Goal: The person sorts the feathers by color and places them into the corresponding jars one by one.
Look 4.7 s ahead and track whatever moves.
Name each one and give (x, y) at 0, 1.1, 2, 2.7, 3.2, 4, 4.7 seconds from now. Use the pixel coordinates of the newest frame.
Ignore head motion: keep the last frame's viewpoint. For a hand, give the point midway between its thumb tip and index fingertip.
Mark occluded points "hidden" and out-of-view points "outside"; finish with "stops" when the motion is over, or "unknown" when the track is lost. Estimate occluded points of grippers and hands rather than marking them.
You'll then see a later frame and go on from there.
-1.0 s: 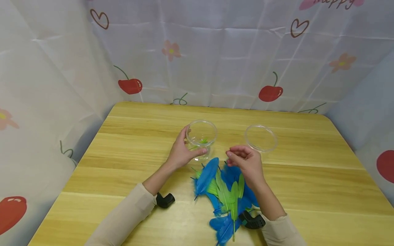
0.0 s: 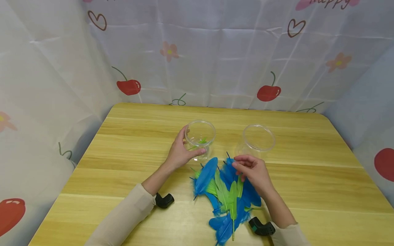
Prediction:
slender green feather with long quill: (233, 202) (233, 202) (233, 204) (242, 193) (238, 170) (239, 141) (223, 134)
right hand: (235, 162) (232, 180) (234, 185) (246, 174) (252, 157) (260, 136) (244, 133)

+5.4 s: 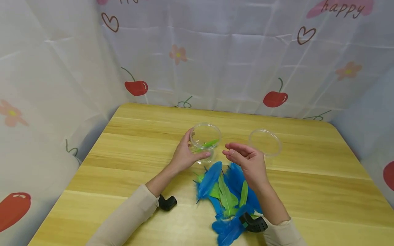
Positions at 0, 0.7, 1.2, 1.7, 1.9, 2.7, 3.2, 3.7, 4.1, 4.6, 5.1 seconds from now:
pale green fluffy feather: (227, 195) (227, 195) (227, 195) (227, 195) (227, 195) (227, 195) (227, 195) (227, 194) (228, 189) (232, 181) (239, 175)
right hand: (231, 147) (234, 151) (234, 158) (234, 164) (233, 168) (231, 184) (228, 188) (230, 187) (232, 184) (237, 171) (241, 169)

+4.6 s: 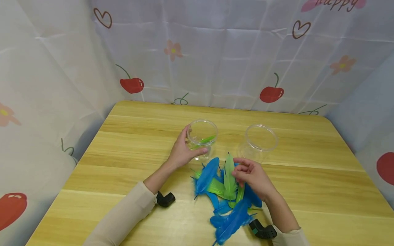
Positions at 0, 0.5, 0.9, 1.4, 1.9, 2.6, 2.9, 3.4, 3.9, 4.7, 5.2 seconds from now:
pale green fluffy feather: (230, 177) (236, 171) (235, 169) (233, 165) (234, 157) (232, 140) (225, 136) (212, 135) (208, 138) stops
right hand: (234, 167) (238, 164) (239, 167) (240, 164) (242, 157) (240, 143) (233, 138) (222, 135) (222, 139) (233, 145) (238, 150)

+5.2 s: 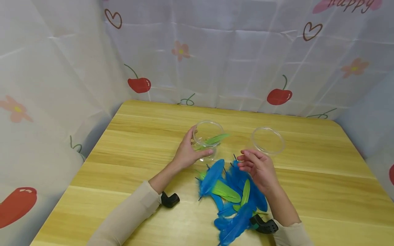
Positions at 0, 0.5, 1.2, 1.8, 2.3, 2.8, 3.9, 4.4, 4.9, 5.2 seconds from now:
narrow green feather: (246, 193) (246, 193) (246, 193) (246, 193) (246, 193) (248, 195) (251, 189) (251, 187) (255, 178) (258, 170)
right hand: (245, 152) (251, 160) (252, 165) (250, 168) (249, 174) (250, 178) (257, 171) (259, 170) (269, 164) (274, 158)

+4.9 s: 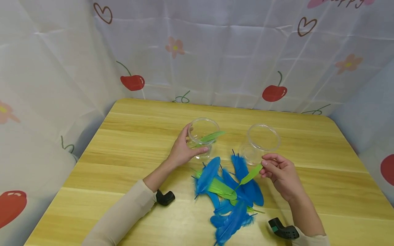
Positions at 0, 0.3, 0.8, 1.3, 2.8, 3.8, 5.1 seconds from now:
narrow green feather: (251, 176) (253, 168) (254, 156) (243, 142) (209, 137) stops
right hand: (264, 161) (269, 156) (272, 146) (263, 133) (247, 134) (248, 158) (237, 190)

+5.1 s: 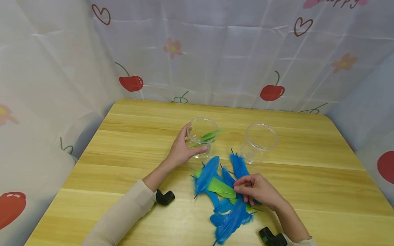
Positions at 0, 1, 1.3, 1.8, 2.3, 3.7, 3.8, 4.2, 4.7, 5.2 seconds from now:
broad green feather: (218, 187) (219, 185) (222, 183) (232, 180) (239, 177) (244, 155) (246, 153) (244, 143) (232, 132) (214, 126)
small green feather: (227, 195) hidden hidden (230, 186) (240, 184) (243, 196) stops
right hand: (236, 189) (237, 193) (242, 188) (253, 184) (263, 178) (271, 163) (273, 161) (273, 153) (256, 141) (235, 135)

